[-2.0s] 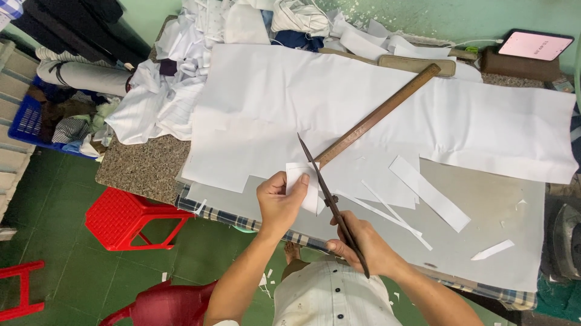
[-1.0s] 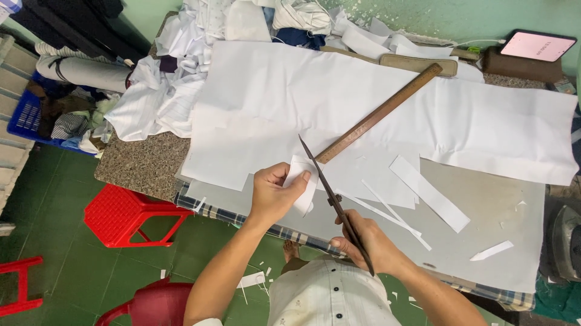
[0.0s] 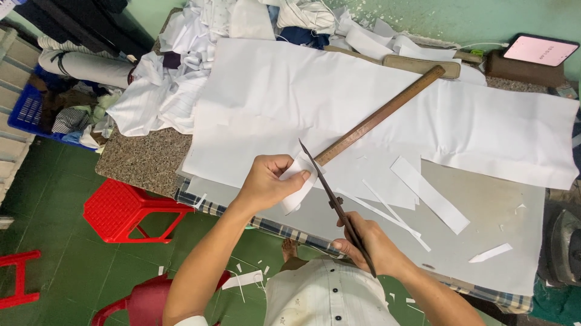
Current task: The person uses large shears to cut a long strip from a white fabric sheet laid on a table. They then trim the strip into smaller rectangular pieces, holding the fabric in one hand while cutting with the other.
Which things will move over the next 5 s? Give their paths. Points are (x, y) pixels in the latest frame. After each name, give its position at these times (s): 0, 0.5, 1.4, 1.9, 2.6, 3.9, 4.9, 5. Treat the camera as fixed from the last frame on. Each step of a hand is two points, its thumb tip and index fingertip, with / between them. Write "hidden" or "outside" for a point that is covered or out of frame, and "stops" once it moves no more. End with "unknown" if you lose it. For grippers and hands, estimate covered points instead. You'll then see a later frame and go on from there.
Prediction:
large dark metal shears: (335, 202) (334, 204) (333, 205) (333, 204) (338, 202) (443, 170) (390, 153) (382, 153)
narrower white fabric strip: (299, 180) (294, 181) (288, 183) (287, 182) (295, 177) (343, 173) stops
wider white fabric strip: (430, 196) (430, 196) (430, 196) (430, 196) (430, 196) (430, 196) (325, 186) (324, 184)
left hand: (306, 175)/(289, 186) (304, 175)/(286, 183) (303, 175)/(298, 181) (301, 174)/(298, 180) (307, 170)/(291, 177) (341, 201)/(346, 200) (352, 251)/(334, 240) (341, 237)/(367, 214)
right hand: (333, 243)/(337, 229) (332, 244)/(336, 231) (333, 243)/(336, 233) (333, 243)/(337, 231) (339, 240)/(343, 232) (413, 197)/(439, 190) (343, 189)/(361, 182) (336, 190)/(354, 181)

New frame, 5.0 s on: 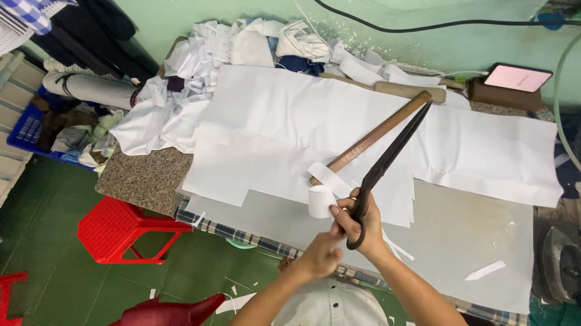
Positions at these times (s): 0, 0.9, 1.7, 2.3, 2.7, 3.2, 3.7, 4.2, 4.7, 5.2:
large dark metal shears: (376, 172) (322, 222) (323, 226) (322, 227) (323, 225) (322, 225) (323, 225) (325, 226) (327, 220) (327, 221)
wider white fabric strip: (322, 201) (259, 190) (271, 192) (272, 192) (271, 191) (271, 191) (273, 191) (274, 191) (288, 203) (287, 206)
left hand: (339, 253)/(364, 231) (285, 178)/(284, 163) (293, 182)/(285, 171) (292, 184)/(282, 170) (292, 183)/(279, 168) (292, 182)/(282, 166) (292, 183)/(279, 171) (294, 184)/(291, 172) (304, 196)/(293, 182) (306, 199)/(296, 184)
right hand: (333, 208)/(351, 199) (326, 264)/(315, 241) (324, 272)/(319, 250) (325, 271)/(318, 251) (324, 268)/(319, 249) (323, 267)/(319, 249) (324, 267)/(320, 250) (325, 264)/(324, 254) (323, 267)/(320, 242) (323, 265)/(322, 241)

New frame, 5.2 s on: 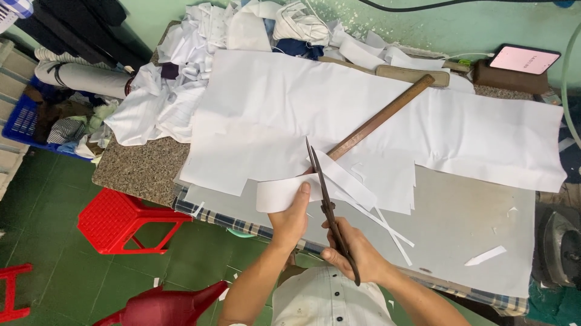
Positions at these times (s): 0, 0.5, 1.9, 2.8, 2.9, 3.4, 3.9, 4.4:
wider white fabric strip: (286, 193) (286, 192) (284, 182) (284, 177) (283, 176) (282, 173) (279, 171) (276, 170)
left hand: (305, 186)/(296, 171) (308, 183)/(302, 166) (307, 180)/(303, 173) (309, 180)/(305, 177) (308, 181)/(304, 177) (309, 182)/(307, 174) (306, 182)/(303, 179) (303, 182)/(300, 181)
right hand: (323, 252)/(322, 228) (324, 249)/(326, 231) (332, 245)/(333, 230) (336, 244)/(337, 232) (336, 244)/(337, 232) (339, 244)/(340, 232) stops

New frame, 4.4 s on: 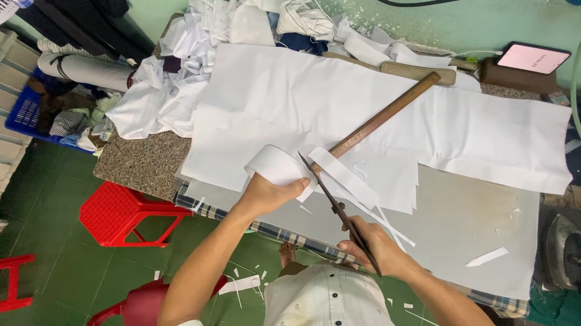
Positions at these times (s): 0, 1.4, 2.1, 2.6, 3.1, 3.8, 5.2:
large dark metal shears: (338, 208) (343, 158) (312, 216) (312, 214) (314, 214) (314, 213) (357, 163)
wider white fabric strip: (279, 168) (279, 191) (251, 171) (251, 173) (250, 173) (251, 173) (322, 193)
left hand: (305, 181)/(302, 179) (299, 192)/(298, 183) (268, 164)/(273, 155) (268, 165)/(269, 155) (269, 165)/(271, 155) (270, 165)/(269, 155) (325, 209)/(325, 198)
right hand: (341, 244)/(343, 234) (318, 207)/(326, 187) (320, 257)/(313, 239) (318, 255)/(315, 239) (320, 256)/(316, 237) (319, 254)/(316, 239) (331, 206)/(341, 191)

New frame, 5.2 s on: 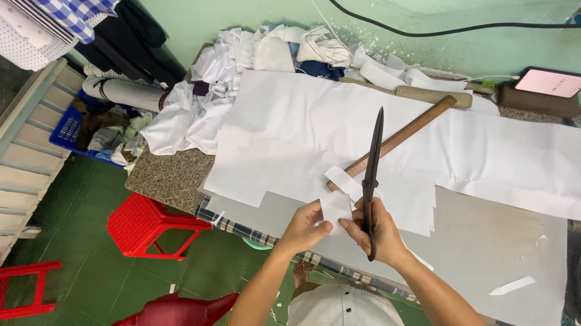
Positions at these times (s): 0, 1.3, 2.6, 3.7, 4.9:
large dark metal shears: (370, 183) (333, 224) (334, 226) (331, 222) (329, 222)
wider white fabric strip: (336, 211) (306, 195) (305, 197) (307, 199) (306, 201)
left hand: (339, 226)/(338, 216) (304, 191)/(305, 191) (306, 194)/(308, 197) (308, 193)/(307, 206) (305, 195)/(308, 202)
right hand: (344, 224)/(354, 210) (332, 268)/(332, 251) (333, 262)/(333, 251) (330, 269)/(328, 248) (329, 268)/(326, 252)

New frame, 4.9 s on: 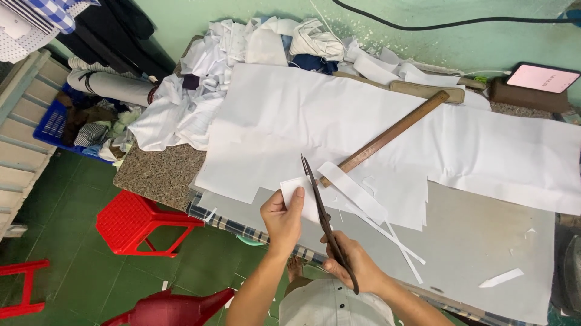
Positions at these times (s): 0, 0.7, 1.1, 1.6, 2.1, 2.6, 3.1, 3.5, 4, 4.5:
large dark metal shears: (324, 218) (326, 219) (327, 219) (327, 220) (330, 218) (330, 217) (330, 218) (333, 218) stops
left hand: (300, 191)/(303, 198) (303, 194)/(300, 213) (304, 195)/(303, 212) (304, 195)/(297, 217) (309, 195)/(307, 211) (310, 196)/(308, 211) (310, 196)/(306, 212) (311, 196)/(307, 212) (312, 196)/(310, 208) (312, 195)/(300, 213)
right hand: (325, 264)/(321, 248) (324, 266)/(321, 245) (324, 264)/(324, 247) (324, 262)/(326, 248) (321, 268)/(320, 234) (322, 261)/(326, 244) (325, 258)/(329, 245) (326, 258)/(332, 245) (330, 257)/(334, 245) (333, 255)/(337, 244)

